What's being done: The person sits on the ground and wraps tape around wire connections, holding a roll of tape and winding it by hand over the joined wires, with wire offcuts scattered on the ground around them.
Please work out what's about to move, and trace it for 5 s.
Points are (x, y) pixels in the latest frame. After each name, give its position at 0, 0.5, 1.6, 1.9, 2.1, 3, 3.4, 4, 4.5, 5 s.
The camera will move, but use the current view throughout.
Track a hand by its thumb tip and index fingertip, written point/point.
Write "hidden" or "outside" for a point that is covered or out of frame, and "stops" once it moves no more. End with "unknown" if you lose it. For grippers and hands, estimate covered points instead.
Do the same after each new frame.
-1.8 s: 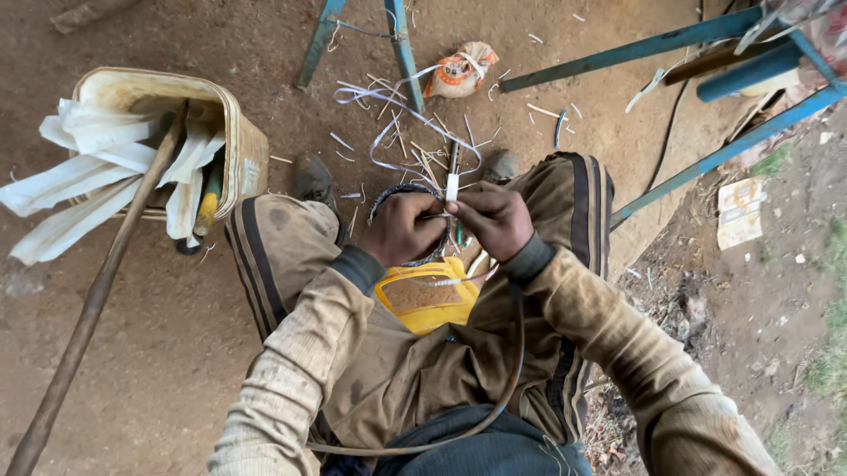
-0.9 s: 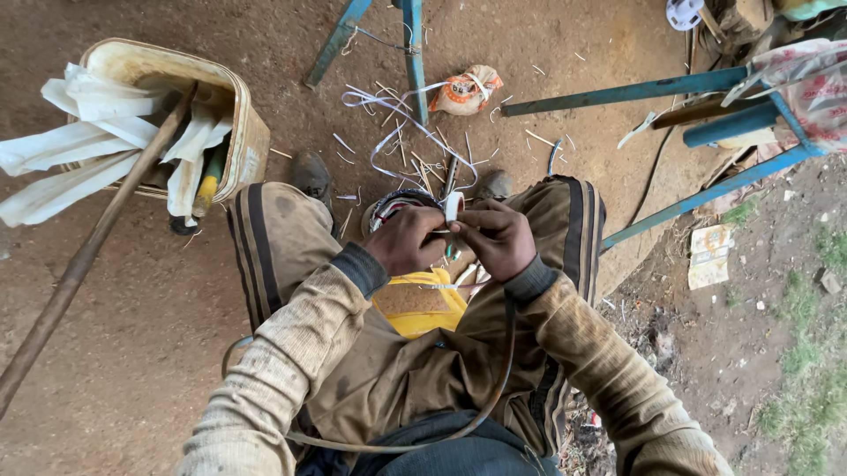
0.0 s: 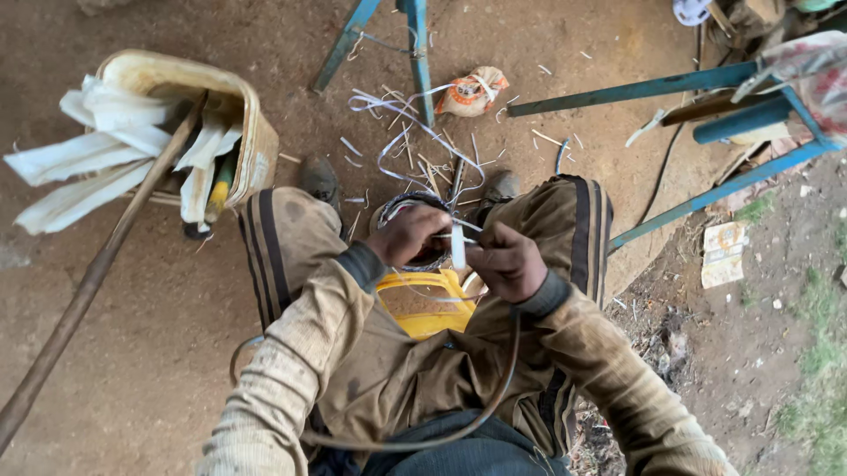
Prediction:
white tape roll: (458, 247) (466, 220) (476, 219) (459, 256) (457, 226) (468, 225) (453, 252) (454, 271) (491, 240) (465, 227)
grey cable with coloured wire ends: (503, 389) (503, 390) (491, 398) (496, 391) (487, 388) (470, 389) (473, 387) (463, 386) (460, 392) (452, 387)
left hand: (455, 224)/(453, 242) (467, 250)/(460, 240) (462, 250)/(453, 243) (460, 238)/(451, 244) (458, 250)/(444, 244) (460, 252)/(454, 240) (457, 261)/(440, 251) (461, 257)/(450, 250) (464, 242)/(464, 244) (465, 244)/(454, 227)
right hand: (473, 262)/(463, 249) (471, 250)/(470, 235) (471, 244)/(474, 231) (472, 287)/(468, 266) (471, 242)/(476, 241) (464, 252)/(465, 239) (476, 278)/(474, 278) (471, 306)/(474, 290) (483, 266)/(480, 253) (477, 258)/(477, 252)

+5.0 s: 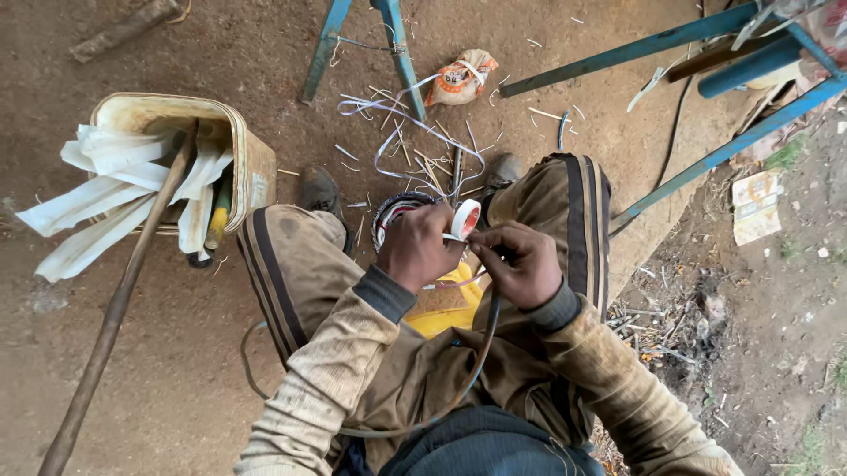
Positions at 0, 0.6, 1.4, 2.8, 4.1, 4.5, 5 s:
white tape roll: (464, 219) (463, 238) (448, 245) (400, 219) (408, 210) (402, 212) (430, 245)
grey cable with coloured wire ends: (470, 381) (462, 378) (469, 332) (452, 341) (456, 336) (451, 331) (443, 344)
left hand: (467, 237)/(454, 221) (468, 255)/(447, 225) (457, 261)/(445, 259) (427, 233)/(409, 231) (426, 214)/(421, 216) (422, 218)/(415, 211) (444, 252)/(434, 251)
right hand: (480, 249)/(479, 243) (479, 244)/(481, 239) (460, 239)/(451, 232) (442, 253)/(443, 245) (507, 240)/(529, 225) (488, 246)/(476, 236) (476, 198)/(460, 187)

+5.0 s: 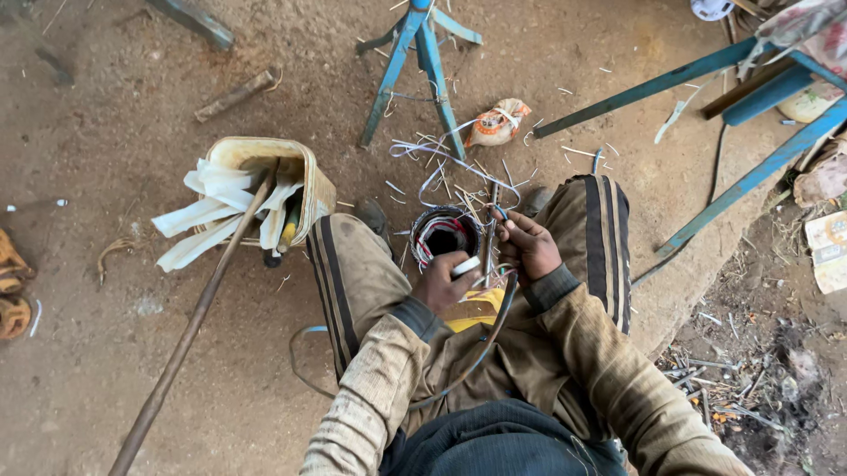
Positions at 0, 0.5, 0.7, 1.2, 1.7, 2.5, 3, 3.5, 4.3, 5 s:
white tape roll: (466, 266) (475, 263) (469, 259) (479, 263) (484, 273) (481, 249) (488, 284) (483, 251) (494, 229) (489, 222)
grey cable with coloured wire ends: (476, 360) (478, 377) (478, 383) (484, 382) (492, 381) (490, 357) (486, 357) (486, 354) (497, 380) (495, 365)
left hand: (478, 272)/(470, 272) (464, 272)/(483, 273) (456, 262)/(474, 260) (470, 268)/(476, 252) (474, 273)/(470, 269) (475, 249)/(474, 246) (490, 278)/(495, 260) (482, 247)/(479, 244) (484, 245)/(490, 234) (481, 238)/(485, 228)
right hand: (508, 223)/(493, 213) (488, 252)/(483, 237) (483, 260)/(474, 248) (490, 260)/(479, 250) (491, 270)/(480, 264) (493, 238)/(489, 235) (532, 222)/(512, 215) (498, 215)/(490, 228) (506, 230)/(513, 256) (494, 224)/(485, 234)

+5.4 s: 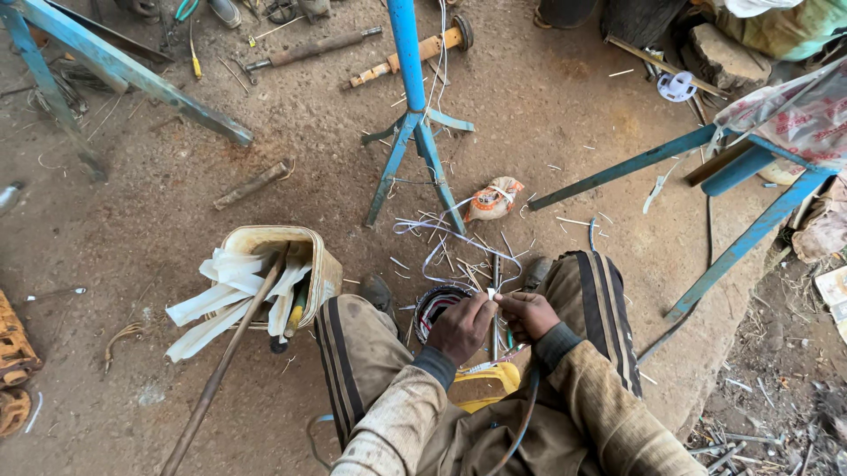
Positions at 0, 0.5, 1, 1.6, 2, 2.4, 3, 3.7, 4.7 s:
white tape roll: (491, 295) (494, 299) (498, 295) (497, 292) (500, 311) (499, 307) (498, 323) (493, 302) (490, 304)
grey cable with coloured wire ends: (516, 442) (521, 437) (525, 435) (528, 441) (519, 469) (520, 469) (529, 464) stops
left hand: (489, 313)/(491, 301) (487, 317)/(493, 304) (491, 313)/(496, 304) (494, 305)/(481, 299) (495, 322)/(494, 311) (499, 322)/(490, 312) (502, 334)/(485, 335) (503, 310)/(501, 310) (497, 318)/(476, 284)
right hand: (498, 295)/(504, 308) (498, 296)/(493, 303) (497, 289)/(502, 305) (498, 290)/(494, 299) (507, 296)/(508, 315) (506, 296)/(503, 313) (517, 317)/(516, 325) (507, 326)/(510, 324) (505, 322)/(504, 318)

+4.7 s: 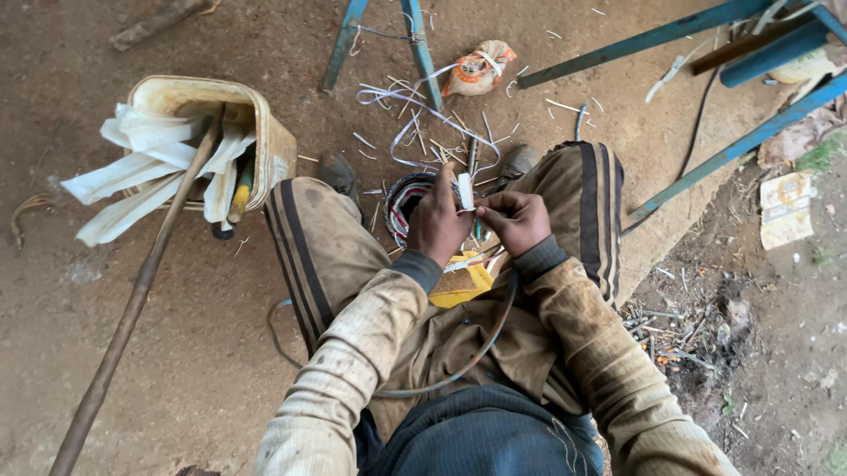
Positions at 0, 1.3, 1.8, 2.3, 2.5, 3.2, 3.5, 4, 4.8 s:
white tape roll: (464, 192) (452, 196) (458, 207) (457, 193) (449, 186) (472, 222) (453, 187) (450, 190) (474, 222)
grey cable with coloured wire ends: (484, 348) (479, 321) (478, 320) (485, 314) (485, 318) (476, 316) stops
left hand: (470, 207)/(453, 168) (470, 210)/(460, 183) (472, 213)/(457, 194) (471, 212)/(463, 186) (468, 195)/(466, 190) (475, 212)/(465, 199) (468, 201)/(446, 181) (467, 201)/(462, 192) (478, 215)/(473, 203)
right hand: (478, 212)/(478, 208) (469, 203)/(470, 203) (469, 202)/(470, 200) (469, 204)/(469, 201) (469, 202)/(469, 197) (471, 192)/(470, 189) (469, 197)/(468, 193) (467, 206)/(467, 205) (477, 196)/(476, 192)

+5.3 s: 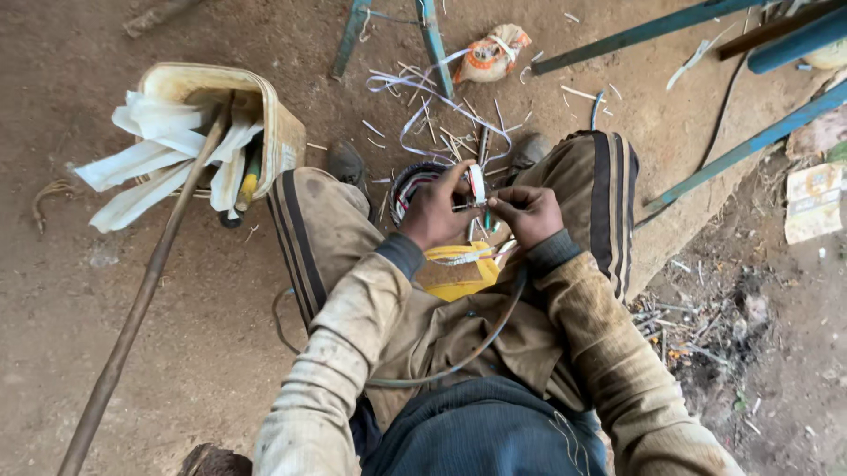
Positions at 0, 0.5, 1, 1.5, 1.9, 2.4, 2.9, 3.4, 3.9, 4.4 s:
white tape roll: (475, 184) (469, 186) (487, 217) (469, 183) (475, 175) (483, 199) (476, 187) (473, 180) (482, 216) (480, 181)
grey cable with coloured wire ends: (487, 342) (498, 340) (481, 345) (493, 336) (502, 310) (497, 313) (496, 337) (492, 345) (487, 337) (498, 338)
left hand: (482, 210)/(471, 158) (476, 191)/(482, 185) (489, 226)/(488, 204) (475, 204)/(460, 160) (487, 197)/(475, 175) (498, 212)/(488, 179) (487, 200)/(466, 174) (491, 189)/(488, 176) (494, 230)/(490, 200) (491, 200)/(462, 145)
right hand: (491, 202)/(489, 199) (497, 203)/(496, 198) (493, 202)/(491, 196) (489, 202)/(488, 197) (494, 195)/(491, 188) (500, 185)/(497, 180) (497, 196)/(495, 193) stops

